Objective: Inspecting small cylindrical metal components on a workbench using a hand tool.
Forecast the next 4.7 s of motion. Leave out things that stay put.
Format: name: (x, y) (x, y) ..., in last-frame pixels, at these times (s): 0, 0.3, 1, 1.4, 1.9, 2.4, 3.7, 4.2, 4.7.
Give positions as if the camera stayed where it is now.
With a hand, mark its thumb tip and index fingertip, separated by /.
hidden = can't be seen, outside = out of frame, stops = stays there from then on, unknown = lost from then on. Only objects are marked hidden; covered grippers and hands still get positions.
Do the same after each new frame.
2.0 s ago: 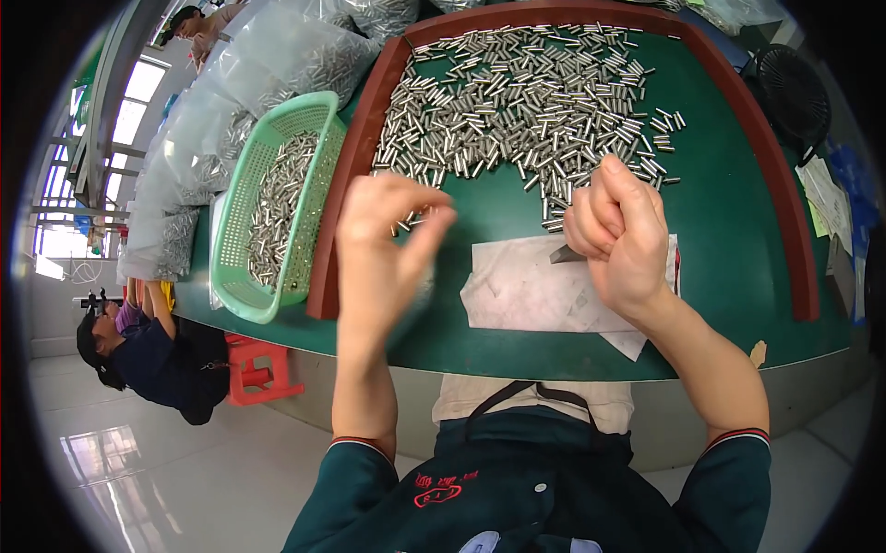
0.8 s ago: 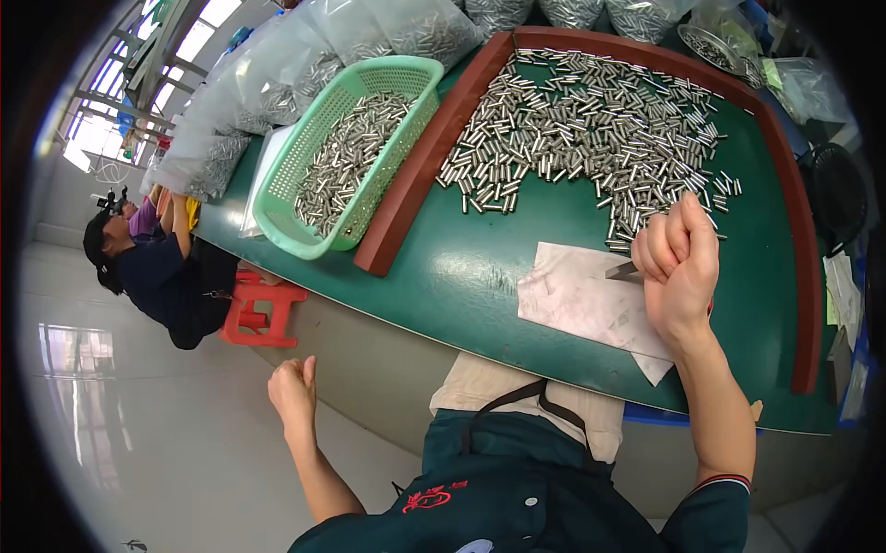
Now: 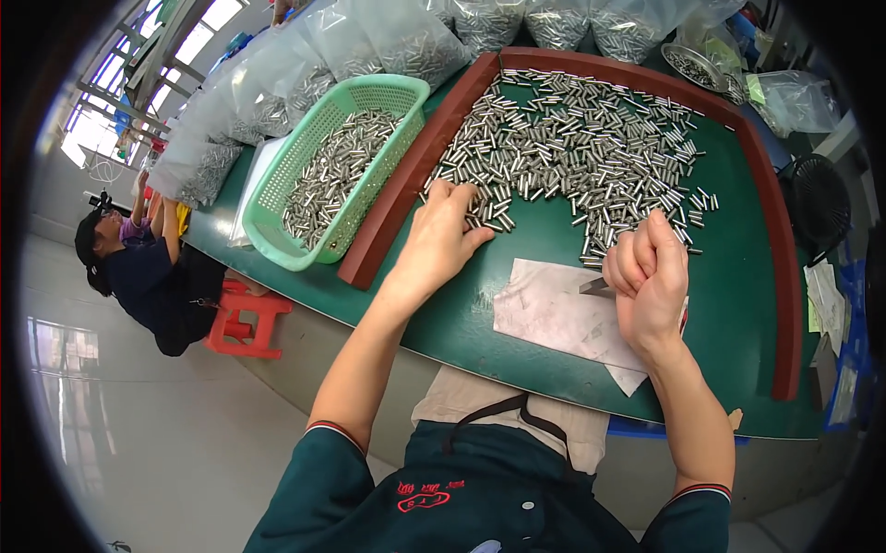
metal scraping blade tool: (593, 289) (593, 290) (589, 288) hidden hidden hidden (614, 274) stops
left hand: (479, 233)/(469, 193) (503, 211)/(500, 182) (519, 218)/(532, 197) (547, 209)/(551, 200) (535, 187)/(536, 181) (562, 255)/(552, 241) (558, 285)/(561, 279) (560, 284)/(556, 282) (558, 285)/(552, 282)

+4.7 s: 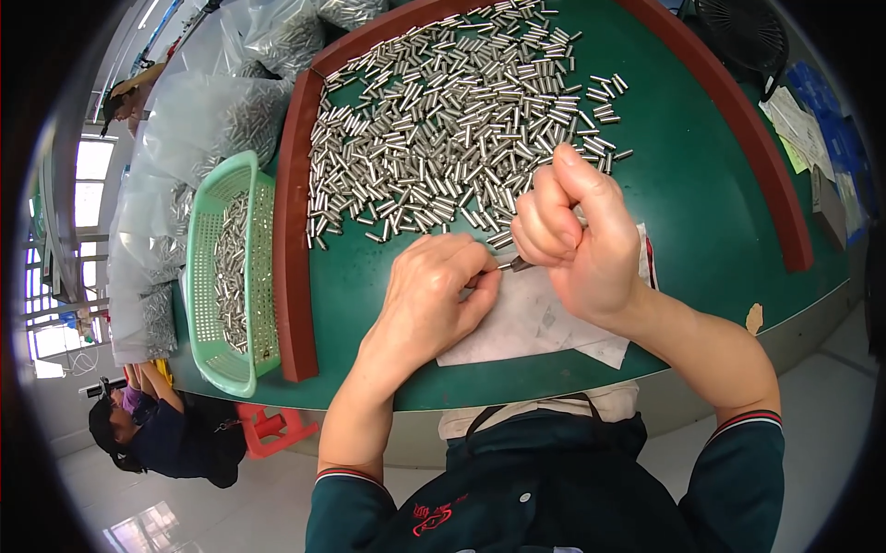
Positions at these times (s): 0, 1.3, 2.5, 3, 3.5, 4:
small steel pin: (501, 267) (446, 221) hidden hidden hidden hidden
small steel pin: hidden hidden (420, 262) (449, 243) (442, 223) (418, 219)
left hand: (483, 277)/(473, 280) (431, 222)/(454, 208) (399, 277)/(395, 258) (442, 244)/(432, 238) (424, 219)/(443, 219) (400, 209)/(430, 217)

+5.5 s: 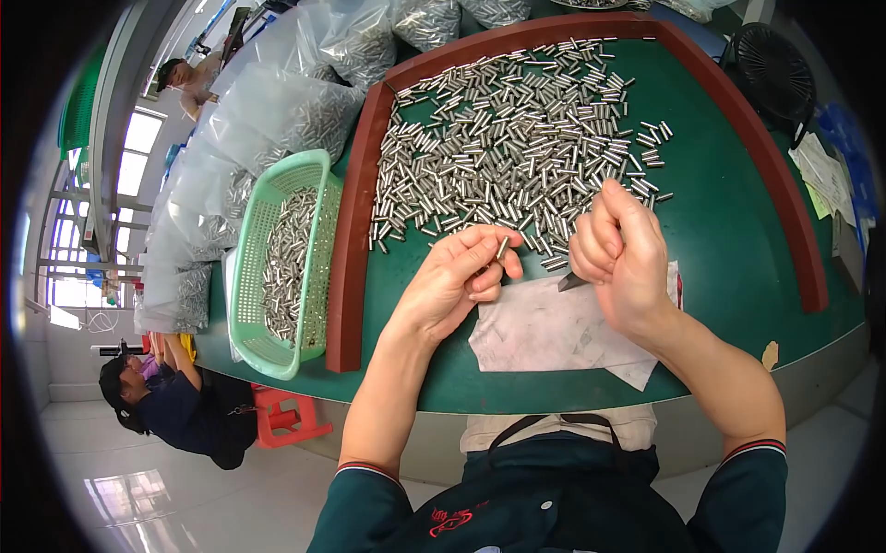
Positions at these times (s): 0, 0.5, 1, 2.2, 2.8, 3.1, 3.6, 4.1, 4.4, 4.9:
small steel pin: hidden hidden (520, 242) (499, 236) (543, 287) (543, 287) (543, 287) (543, 286) (491, 242) hidden
left hand: (493, 239)/(514, 242) (480, 228)/(494, 241) (505, 247)/(503, 247) (490, 231)/(505, 236) (528, 295)/(522, 289) (528, 293)/(519, 291) (530, 293)/(520, 292) (527, 290)/(518, 289) (480, 242)/(486, 241) (505, 236)/(500, 247)

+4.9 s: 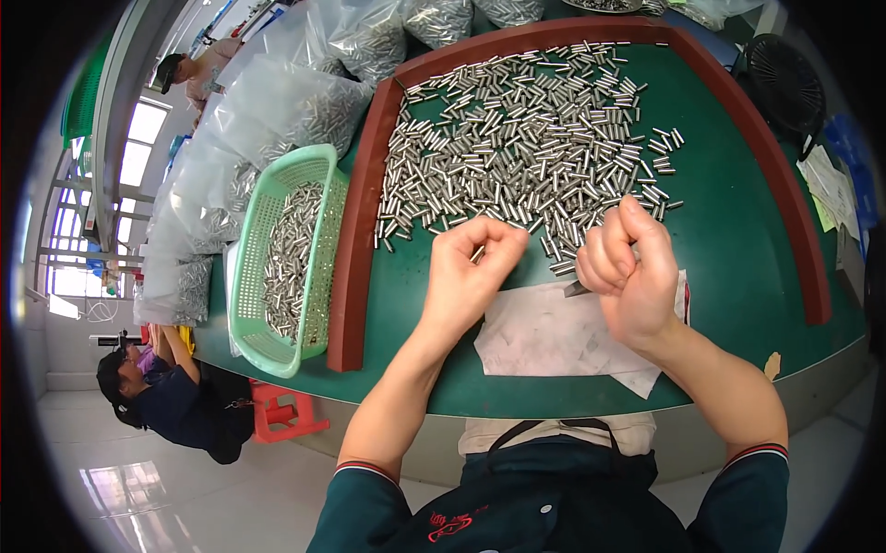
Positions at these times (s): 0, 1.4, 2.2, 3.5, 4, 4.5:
small steel pin: hidden (530, 260) (551, 294) (519, 259) hidden hidden
small steel pin: hidden (550, 267) (550, 267) (550, 267) (548, 264) (531, 262)
left hand: (516, 239)/(511, 250) (526, 263)/(529, 262) (533, 301)/(526, 297) (509, 253)/(520, 251) (533, 275)/(533, 261) (521, 258)/(527, 261)

